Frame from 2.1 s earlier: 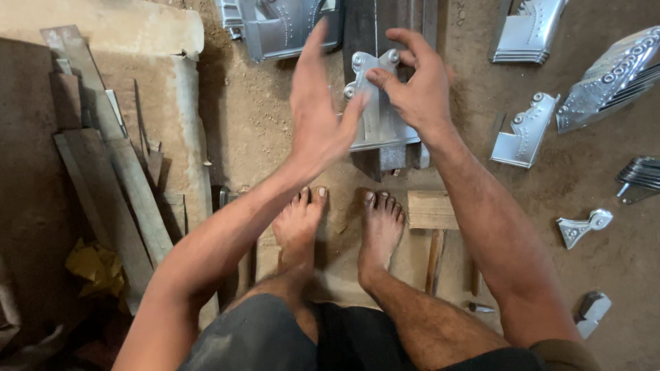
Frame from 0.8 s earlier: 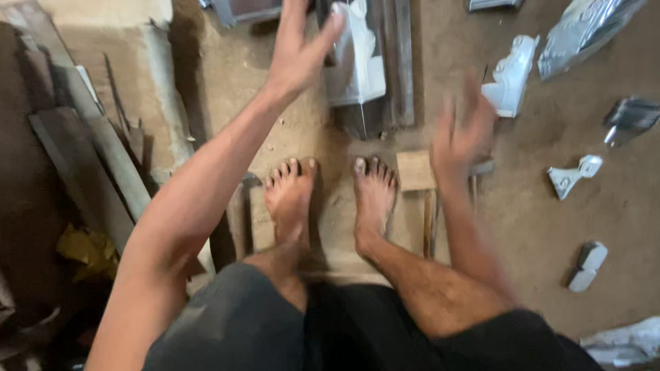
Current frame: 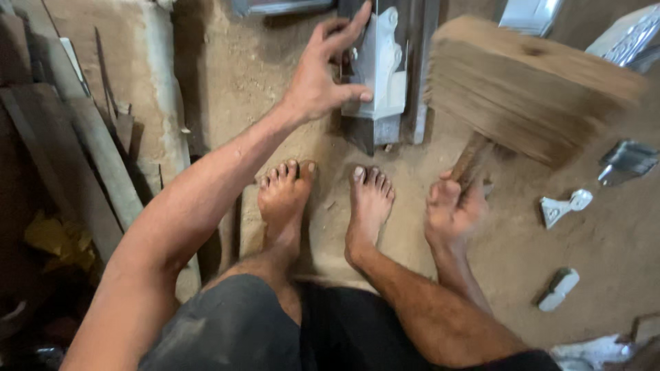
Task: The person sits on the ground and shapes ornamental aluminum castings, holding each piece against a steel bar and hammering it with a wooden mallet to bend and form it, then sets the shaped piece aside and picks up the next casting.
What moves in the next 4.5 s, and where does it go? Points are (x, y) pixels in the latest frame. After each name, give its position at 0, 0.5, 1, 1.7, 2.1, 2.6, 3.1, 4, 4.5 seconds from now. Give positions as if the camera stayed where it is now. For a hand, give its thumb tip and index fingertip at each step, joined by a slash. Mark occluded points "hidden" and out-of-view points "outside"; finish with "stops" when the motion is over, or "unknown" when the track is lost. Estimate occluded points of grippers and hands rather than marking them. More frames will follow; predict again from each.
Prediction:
wooden mallet: (521, 98) (489, 47) (560, 58) (513, 120) (575, 134) (468, 87) (458, 177) (429, 187) (429, 187)
ornamental aluminum corner piece: (376, 67) (378, 67) (379, 67) (379, 65) (375, 71) (375, 70) (374, 70) (578, 81) hidden
left hand: (370, 104)/(364, 9) (370, 103)/(366, 10) (365, 103)/(363, 9) (380, 94)/(425, 72) (372, 108)/(358, 26) (373, 106)/(358, 25) (372, 102)/(358, 16) outside outside
right hand: (451, 183)/(442, 175) (448, 159)/(444, 163) (453, 129)/(444, 142) (458, 186)/(443, 195) (452, 186)/(440, 187) (438, 175)/(438, 183) (429, 226)/(420, 236) (512, 98)/(579, 55) (550, 119)/(588, 96)

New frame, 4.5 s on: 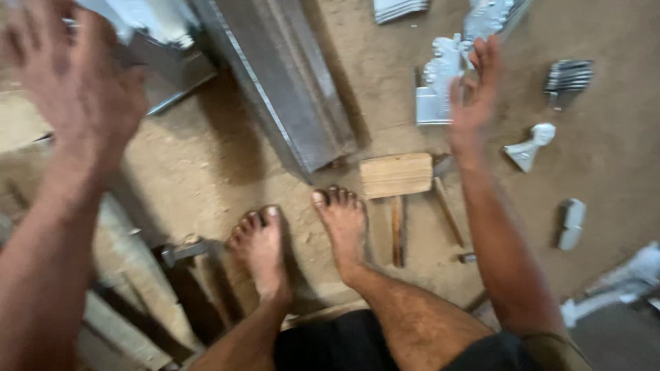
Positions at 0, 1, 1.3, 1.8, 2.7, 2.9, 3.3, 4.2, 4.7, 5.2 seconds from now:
wooden mallet: (397, 182) (397, 182) (397, 182) (397, 182) (397, 182) (397, 182) (397, 182) (397, 182) (407, 170) (347, 80)
ornamental aluminum corner piece: (165, 67) (153, 81) (143, 82) (288, 119) (282, 111) (283, 111) (288, 113) (283, 106) stops
left hand: (130, 82)/(107, 60) (151, 102)/(117, 70) (172, 121)/(160, 120) (235, 93)/(209, 67) (281, 144)/(255, 122) (278, 144)/(241, 116) (286, 69)/(217, 24) (260, 79)/(213, 38) (290, 135)/(243, 64) (291, 135)/(246, 61)
right hand: (465, 79)/(490, 44) (381, 117)/(381, 97) (362, 136)/(361, 109) (316, 133)/(314, 116) (266, 84)/(274, 25) (258, 87)/(264, 44) (271, 77)/(265, 47) (351, 110)/(369, 74) (407, 222)/(422, 206) (383, 160)/(385, 162)

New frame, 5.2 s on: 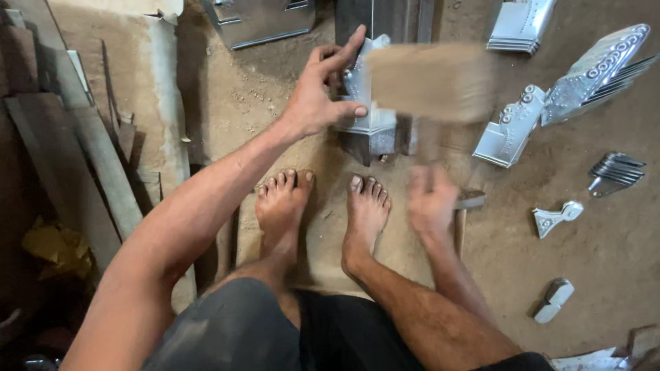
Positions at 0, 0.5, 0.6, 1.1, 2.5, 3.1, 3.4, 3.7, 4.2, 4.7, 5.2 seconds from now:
wooden mallet: (431, 90) (584, 127) (438, 62) (526, 133) (471, 157) (428, 192) stops
ornamental aluminum corner piece: (368, 91) (372, 86) (370, 87) (384, 114) (370, 99) (366, 100) (470, 60) (525, 23) (523, 30) stops
ornamental aluminum corner piece: (263, 19) (263, 19) (263, 19) (263, 19) (263, 19) (263, 19) (274, 6) (301, 35) (374, 92) (370, 88) (370, 85)
left hand: (361, 118)/(359, 33) (361, 119)/(359, 35) (361, 119)/(358, 33) (380, 135)/(424, 116) (370, 128)/(356, 52) (250, 36)/outside (248, 15)/outside (265, 7)/outside (356, 57)/(355, 14) (349, 121)/(338, 87) (348, 122)/(338, 89)
right hand: (431, 175)/(428, 178) (436, 159)/(431, 167) (439, 149)/(432, 163) (469, 195)/(449, 203) (433, 221)/(424, 230) (361, 103)/(317, 91) (455, 58)/(494, 16) (511, 8)/outside (390, 126)/(417, 87) (388, 121)/(407, 91) (395, 86)/(438, 39)

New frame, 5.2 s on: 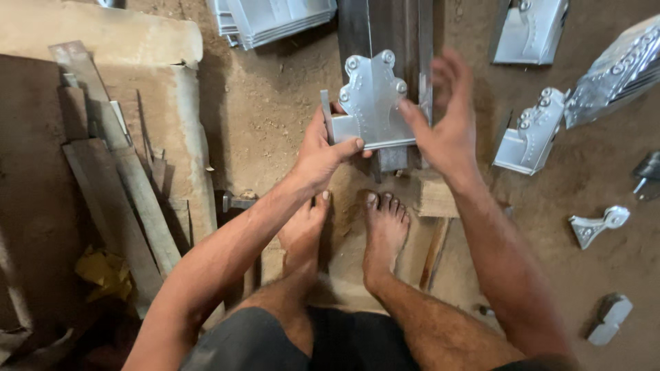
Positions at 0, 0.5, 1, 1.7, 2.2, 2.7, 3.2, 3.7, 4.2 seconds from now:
wooden mallet: (441, 202) (441, 202) (441, 202) (441, 202) (501, 199) (565, 100) (459, 64) (530, 133) (579, 162)
ornamental aluminum corner piece: (375, 106) (376, 109) (382, 109) (373, 106) (378, 106) (379, 105) (378, 105) (384, 121) (379, 113)
left hand: (359, 142)/(347, 112) (367, 90)/(325, 29) (391, 81)/(350, 23) (365, 115)/(335, 45) (376, 139)/(362, 57) (378, 141)/(364, 56) (378, 137)/(365, 54) (388, 152)/(437, 131) (374, 137)/(361, 77)
right hand: (400, 104)/(438, 56) (373, 80)/(385, 39) (362, 82)/(381, 35) (438, 197)/(474, 179) (463, 256)/(491, 239) (485, 187)/(471, 178) (474, 152)/(459, 156) (483, 198)/(470, 205) (464, 199)/(454, 197)

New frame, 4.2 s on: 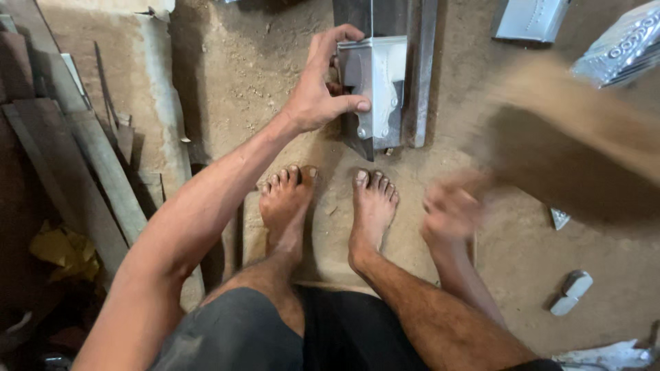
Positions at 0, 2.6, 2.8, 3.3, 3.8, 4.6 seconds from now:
wooden mallet: (572, 144) (435, 193) stops
ornamental aluminum corner piece: (372, 85) (535, 110) stops
left hand: (366, 110)/(355, 42) outside (379, 55)/(372, 13) (351, 117)/(336, 80) (352, 116)/(332, 74) (341, 82)/(295, 15)
right hand: (454, 179)/(444, 176) (474, 132)/(499, 110) (422, 121)/(421, 86) (388, 116)/(400, 88) (388, 112)/(400, 77) (360, 51)/(380, 10)

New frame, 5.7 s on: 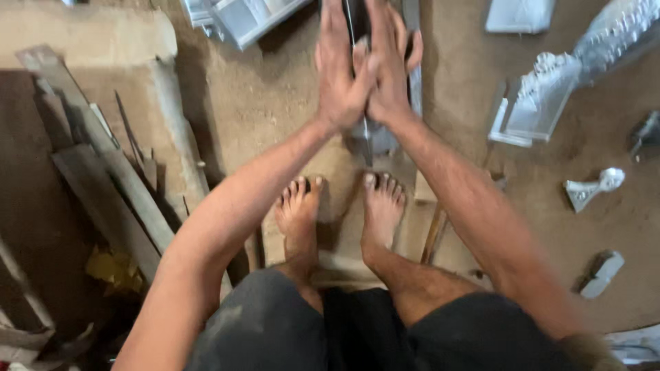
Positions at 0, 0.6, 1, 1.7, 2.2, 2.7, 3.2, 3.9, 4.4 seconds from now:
wooden mallet: (435, 194) (454, 183) (488, 95) (616, 113) (526, 95) (499, 107) (598, 157) (461, 180) (443, 189)
ornamental aluminum corner piece: (361, 72) (362, 90) (365, 89) (370, 86) (374, 92) (361, 99) (367, 98) (357, 104) (366, 99)
left hand: (381, 59)/outside (369, 115)/(346, 28) (371, 116)/(350, 32) (369, 117)/(350, 31) (381, 102)/(362, 28) (364, 118)/(338, 42) (367, 122)/(343, 57) (274, 68)/(285, 14) (281, 32)/outside
right hand: (356, 46)/outside (432, 226)/(454, 217) (451, 185)/(447, 177) (444, 148)/(444, 157) (477, 173)/(459, 182) (461, 189)/(449, 196) (499, 208)/(479, 194) (451, 237)/(448, 245) (353, 100)/(319, 94)

